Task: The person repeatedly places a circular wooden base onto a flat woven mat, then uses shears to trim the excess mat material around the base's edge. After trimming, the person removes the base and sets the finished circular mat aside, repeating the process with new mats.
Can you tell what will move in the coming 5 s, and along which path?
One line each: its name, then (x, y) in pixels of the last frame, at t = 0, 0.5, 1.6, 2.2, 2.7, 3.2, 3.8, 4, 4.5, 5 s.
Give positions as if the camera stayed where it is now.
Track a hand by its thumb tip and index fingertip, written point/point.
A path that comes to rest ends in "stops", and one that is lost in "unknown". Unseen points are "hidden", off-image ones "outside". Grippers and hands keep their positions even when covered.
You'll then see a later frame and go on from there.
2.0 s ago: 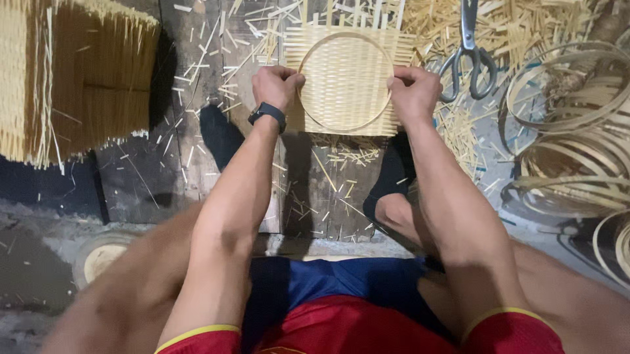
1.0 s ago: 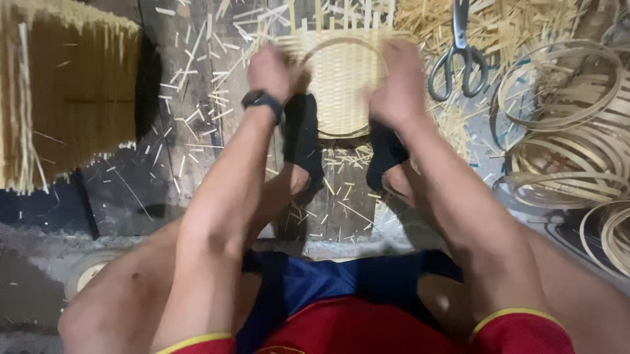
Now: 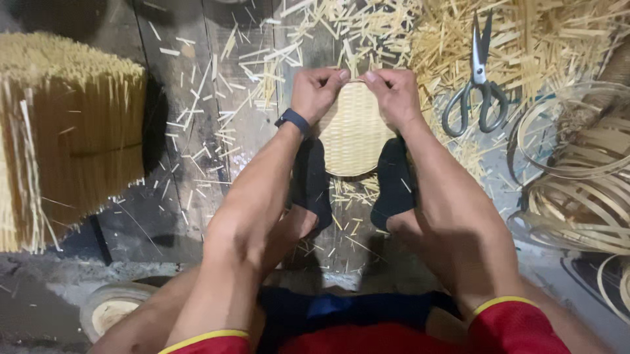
large metal shears: (478, 81) (478, 81) (462, 133) (436, 133) (423, 130) (438, 114) (428, 104) (438, 108) (424, 109) (418, 103)
round wooden base with knob: hidden hidden (356, 106) (352, 111) (361, 115) (368, 120) (368, 117) (366, 122) (365, 134) (364, 129)
woven bamboo mat: (352, 128) (366, 127) (362, 110) (357, 113) (365, 117) (372, 122) (369, 120) (368, 123) (365, 133) (364, 129)
thin bamboo hoop: (352, 128) (363, 119) (353, 106) (350, 110) (360, 115) (365, 120) (364, 116) (362, 121) (362, 132) (360, 128)
left hand: (343, 71)/(341, 75) (357, 114)/(351, 91) (374, 140)/(362, 78) (375, 135)/(347, 81) (383, 145)/(361, 90) (373, 157)/(383, 96) (384, 152)/(371, 93) (374, 158)/(378, 99) (351, 166)/(390, 123) (364, 163)/(370, 107)
right hand: (367, 77)/(362, 78) (526, 126)/(531, 119) (444, 147)/(459, 146) (411, 152)/(420, 158) (423, 146)/(442, 139) (446, 120)/(459, 117) (438, 120)/(451, 114) (437, 122)/(451, 110) (431, 118)/(448, 101) (429, 113)/(444, 102)

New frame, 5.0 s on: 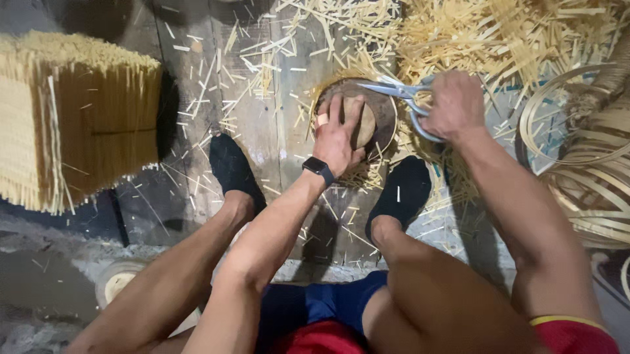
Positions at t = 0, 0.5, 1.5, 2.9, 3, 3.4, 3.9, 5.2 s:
large metal shears: (408, 93) (412, 96) (409, 99) (473, 71) stops
round wooden base with knob: (354, 119) (350, 125) (346, 122) (367, 125) (369, 124) (373, 121) (366, 105) (413, 119)
woven bamboo mat: (352, 118) (349, 122) hidden hidden hidden hidden hidden (320, 90)
thin bamboo hoop: (354, 120) (349, 124) (345, 122) (367, 125) (369, 124) (373, 121) (367, 105) (320, 90)
left hand: (357, 153)/(359, 97) (348, 158)/(364, 107) (356, 159)/(365, 98) (339, 97)/(331, 90) (332, 109)/(324, 109) (332, 129)/(323, 129) (343, 132)/(347, 136) (303, 138)/(322, 124)
right hand: (425, 106)/(440, 95) (433, 107)/(442, 105) (423, 108)/(444, 93) (399, 110)/(405, 107) (401, 127)/(406, 127) (405, 135)/(407, 140) (390, 133)/(391, 140) (453, 124)/(437, 108)

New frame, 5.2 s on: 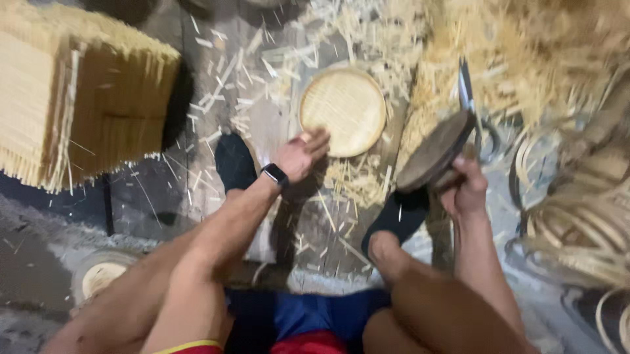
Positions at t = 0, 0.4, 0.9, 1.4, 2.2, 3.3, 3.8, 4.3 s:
round wooden base with knob: (436, 152) (429, 136) (414, 132) (411, 147) (383, 125) stops
woven bamboo mat: (342, 111) outside outside outside stops
thin bamboo hoop: (342, 111) outside outside outside stops
woven bamboo mat: (25, 98) (25, 98) (25, 98) hidden hidden hidden hidden (297, 6)
left hand: (310, 153)/(330, 142) (258, 4)/outside outside (323, 43)/(319, 17) (291, 83)/(288, 70) (282, 76)/(284, 68) (251, 79)/(255, 73) (283, 119)/(286, 108)
right hand: (460, 159)/(445, 142) (464, 159)/(455, 139) (452, 160)/(443, 137) (414, 147)/(400, 137) (396, 120)/(392, 117) (413, 139)/(394, 144) (413, 143)/(403, 136) (465, 108)/(423, 109)

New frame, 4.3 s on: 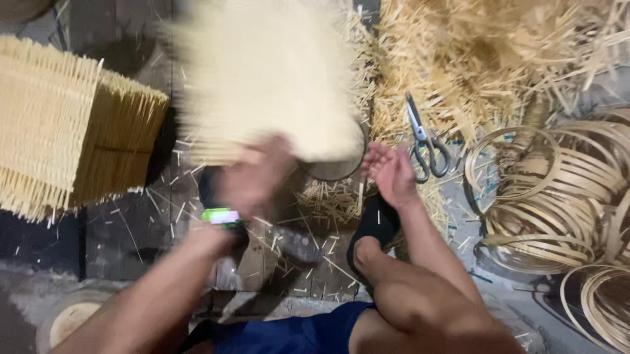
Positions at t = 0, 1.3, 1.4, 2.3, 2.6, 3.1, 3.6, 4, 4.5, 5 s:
woven bamboo mat: (268, 77) (329, 155) stops
thin bamboo hoop: (512, 167) (517, 173) (514, 177) (511, 153) (374, 165) (335, 167) (323, 156) (324, 153) (328, 159) (328, 164)
left hand: (259, 164)/(260, 155) (264, 150)/(238, 137) (261, 150)/(238, 138) (320, 148)/(312, 126) (318, 117)/(330, 124) (285, 118)/(289, 135) (286, 152)/(281, 144) (286, 150)/(279, 145) (292, 151)/(287, 149) (301, 137)/(297, 124)
right hand: (403, 145)/(373, 149) (498, 210)/(499, 205) (499, 210)/(501, 202) (537, 169)/(528, 160) (421, 105)/(407, 125) (382, 123)/(391, 144) (360, 153)/(363, 148) (360, 154)/(363, 149) (364, 156)/(366, 153) (347, 177)/(359, 156)

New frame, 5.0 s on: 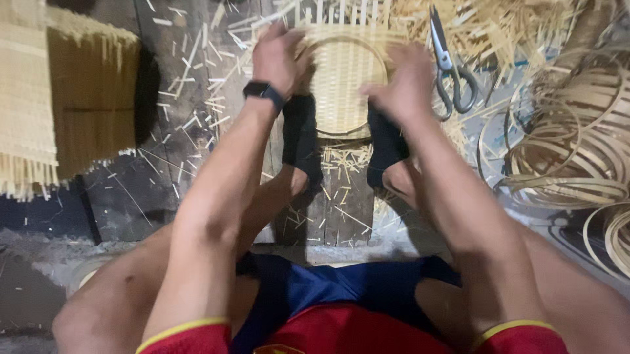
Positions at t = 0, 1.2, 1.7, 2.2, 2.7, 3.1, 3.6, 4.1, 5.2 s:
large metal shears: (447, 67) (447, 67) (452, 65) (457, 64) (438, 85) (429, 100) (406, 100) (399, 84) (401, 78)
round wooden base with knob: hidden hidden hidden (344, 69) (341, 74) (346, 85) (345, 88) (351, 91) (351, 97)
woven bamboo mat: (342, 84) (345, 88) (343, 84) (347, 72) (346, 77) (349, 85) (348, 89) (351, 92) (351, 96)
thin bamboo hoop: (343, 87) (345, 88) (343, 83) (345, 69) (342, 75) (347, 85) (346, 88) (351, 91) (351, 96)
left hand: (308, 51)/(301, 34) (341, 32)/(340, 33) (348, 52)/(340, 31) (329, 124)/(340, 113) (360, 108)/(338, 47) (365, 115)/(337, 57) (368, 111)/(353, 65) (358, 127)/(373, 79) (357, 129)/(352, 66)
right hand: (365, 102)/(380, 73) (358, 33)/(358, 36) outside (452, 107)/(464, 101) (428, 121)/(441, 122) (401, 111)/(400, 119) (406, 114)/(426, 101) (417, 98)/(429, 84) (420, 92)/(433, 77)

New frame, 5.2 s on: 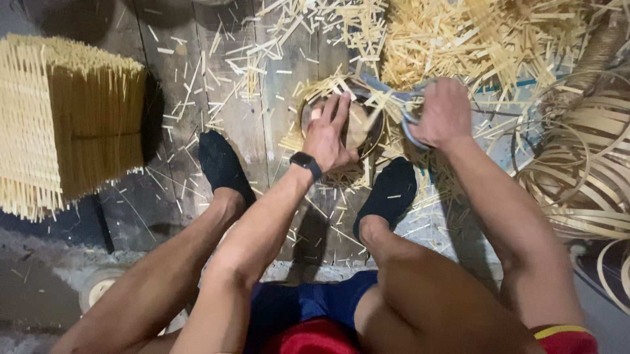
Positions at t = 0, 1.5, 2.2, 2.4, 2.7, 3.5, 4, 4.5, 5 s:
large metal shears: (399, 98) (422, 108) (404, 107) (399, 105) (405, 106) (476, 78) stops
round wooden base with knob: (344, 121) (339, 122) (339, 126) (343, 128) (340, 126) (348, 141) (350, 138) (351, 136) (348, 113)
thin bamboo hoop: (344, 121) (339, 123) (339, 126) (343, 128) (340, 126) (348, 140) (350, 138) (351, 136) (348, 113)
left hand: (351, 152)/(343, 92) (365, 139)/(324, 93) (352, 158)/(358, 105) (344, 163)/(365, 113) (352, 158)/(357, 102) (346, 97)/(342, 96) (321, 89)/(316, 87) (312, 126)/(308, 125) (324, 142)/(330, 140)
right hand: (419, 112)/(432, 97) (421, 128)/(453, 110) (415, 120)/(432, 113) (413, 121)/(430, 102) (416, 119)/(436, 107) (388, 128)/(392, 118) (383, 132)/(389, 129) (387, 137)/(388, 139) (374, 138)/(378, 146)

